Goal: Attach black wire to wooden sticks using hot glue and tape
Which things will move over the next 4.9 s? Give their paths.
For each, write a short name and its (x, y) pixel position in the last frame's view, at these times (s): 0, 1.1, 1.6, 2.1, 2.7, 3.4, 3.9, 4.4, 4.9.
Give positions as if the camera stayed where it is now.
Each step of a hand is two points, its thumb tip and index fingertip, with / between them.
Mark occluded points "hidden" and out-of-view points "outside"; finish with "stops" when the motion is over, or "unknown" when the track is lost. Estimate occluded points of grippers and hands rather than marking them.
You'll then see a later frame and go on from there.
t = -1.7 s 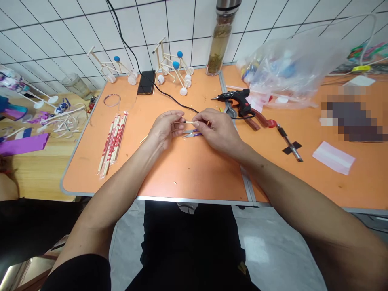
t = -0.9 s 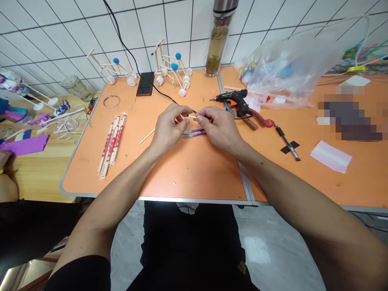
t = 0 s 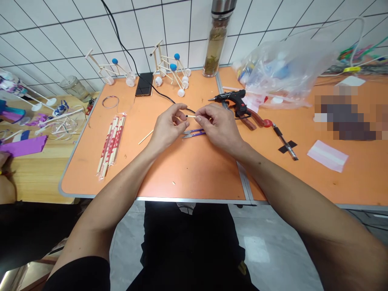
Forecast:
left hand: (193, 124)/(189, 109) (197, 115)/(187, 123) (199, 114)/(192, 120) (173, 103)/(176, 108) (166, 100)/(169, 109) (177, 105)/(178, 111) (189, 113)/(186, 114) (186, 118)/(185, 123) (193, 116)/(186, 122)

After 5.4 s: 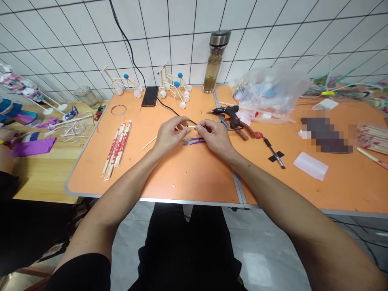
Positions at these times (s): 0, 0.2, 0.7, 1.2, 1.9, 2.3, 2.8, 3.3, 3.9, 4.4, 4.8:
left hand: (194, 128)/(190, 122) (191, 128)/(189, 127) (193, 127)/(187, 129) (188, 121)/(187, 129) (185, 129)/(186, 131) (192, 126)/(186, 128) (190, 124)/(186, 128) (191, 123)/(185, 129) (192, 125)/(186, 129) (190, 117)/(187, 121) (192, 126)/(188, 125)
right hand: (195, 126)/(196, 132) (195, 126)/(197, 132) (193, 128)/(196, 132) (195, 130)/(195, 132) (195, 129)/(195, 133) (196, 129)/(195, 132) (194, 130)/(195, 132) (192, 132)/(192, 125) (192, 128)/(194, 123) (194, 124)/(197, 129) (194, 124)/(197, 130)

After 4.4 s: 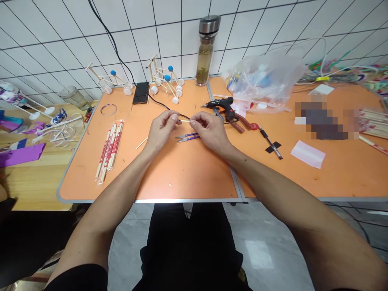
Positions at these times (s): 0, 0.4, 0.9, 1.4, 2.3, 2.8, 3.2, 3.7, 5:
short wooden stick with black-taped ends: (186, 121) (186, 121) (185, 122) (186, 126) (186, 129) (185, 131) (186, 126) (181, 131) (171, 156)
long plain wooden stick: (144, 141) (144, 141) (144, 141) (144, 141) (144, 141) (144, 141) (144, 141) (149, 136) (147, 124)
left hand: (181, 112)/(180, 117) (185, 122)/(181, 121) (186, 119)/(180, 124) (188, 126)/(183, 129) (183, 130)/(183, 133) (181, 133)/(181, 135) (150, 114)/(148, 116) (150, 137)/(147, 135) (148, 120)/(148, 112)
right hand: (187, 120)/(191, 125) (186, 120)/(191, 126) (189, 122)/(190, 126) (186, 126)/(187, 128) (185, 130)/(187, 134) (186, 132)/(186, 134) (192, 128)/(191, 130) (188, 132)/(187, 135) (177, 152)/(178, 156)

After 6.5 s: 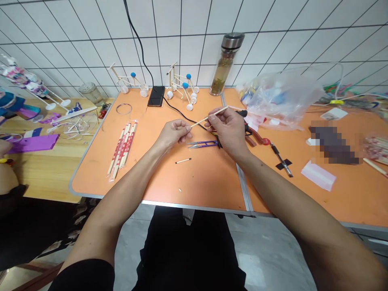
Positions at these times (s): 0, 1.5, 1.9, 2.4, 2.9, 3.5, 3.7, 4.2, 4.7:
long plain wooden stick: (208, 118) (172, 71) (171, 72) (171, 71) (171, 71) (171, 72) (170, 87) (177, 109) (181, 113)
left hand: (194, 127)/(190, 130) (167, 118)/(169, 119) (168, 118)/(169, 119) (168, 118)/(170, 119) (169, 119)/(171, 119) (167, 116)/(168, 117) (168, 110)/(166, 110) (180, 114)/(176, 118) (181, 117)/(179, 119)
right hand: (206, 114)/(211, 115) (176, 69)/(174, 69) (175, 69)/(173, 70) (175, 68)/(174, 69) (176, 69)/(173, 69) (175, 73)/(175, 72) (171, 86)/(176, 84) (169, 106)/(181, 108) (174, 110)/(185, 111)

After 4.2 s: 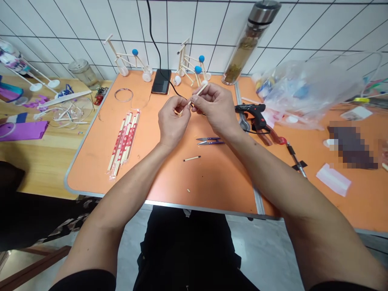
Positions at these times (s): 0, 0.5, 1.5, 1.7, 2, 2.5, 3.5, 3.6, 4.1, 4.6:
long plain wooden stick: (193, 98) (194, 103) (186, 106) (186, 107) (186, 107) (187, 105) (187, 106) (190, 110) stops
black hot glue gun: (255, 111) (255, 111) (260, 108) (258, 107) (239, 101) (235, 103) stops
large scissors with reddish-brown handles: (267, 133) (267, 133) hidden hidden hidden (261, 123) (280, 96) (252, 111) (218, 121) (215, 122)
left hand: (192, 104)/(187, 109) (192, 108)/(190, 111) (184, 111)/(185, 112) (184, 111)/(185, 111) (185, 111)/(185, 112) (184, 111)/(185, 112) (189, 111)/(184, 112) (193, 113)/(187, 114) (196, 110)/(190, 112) (196, 110)/(190, 112)
right hand: (182, 94)/(195, 98) (187, 100)/(198, 101) (251, 119)/(256, 111) (252, 120)/(259, 106) (238, 114)/(242, 98) (262, 112)/(269, 100) (271, 108)/(249, 122) (246, 117)/(233, 131) (217, 134)/(211, 140) (216, 135)/(209, 128)

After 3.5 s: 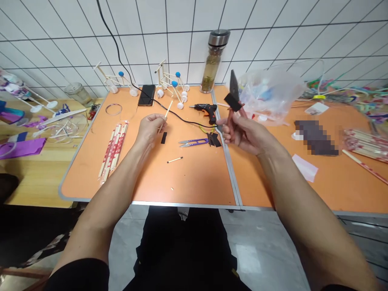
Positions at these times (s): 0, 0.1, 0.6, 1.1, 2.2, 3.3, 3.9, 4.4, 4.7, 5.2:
long plain wooden stick: (166, 116) (168, 119) (169, 117) (168, 117) (180, 126) (180, 126) (180, 127) (183, 127) (183, 129) (183, 133)
large scissors with reddish-brown handles: (235, 102) (214, 115) (187, 126) (189, 127) (186, 129) (186, 130) (188, 132) (192, 132) (191, 133) (192, 137)
left hand: (168, 119)/(164, 120) (171, 121)/(167, 122) (172, 118)/(168, 120) (172, 118)/(168, 120) (183, 127)/(177, 128) (179, 129)/(178, 129) (180, 129)/(178, 129) (183, 130)/(181, 130) (183, 131)/(180, 132) (186, 136)/(182, 135)
right hand: (231, 112)/(220, 125) (212, 120)/(207, 133) (188, 136)/(189, 143) (193, 138)/(189, 133) (193, 140)/(188, 134) (193, 140)/(188, 134) (193, 141)/(188, 135) (194, 141)/(196, 141) (194, 142)/(198, 143) (195, 143)/(198, 146)

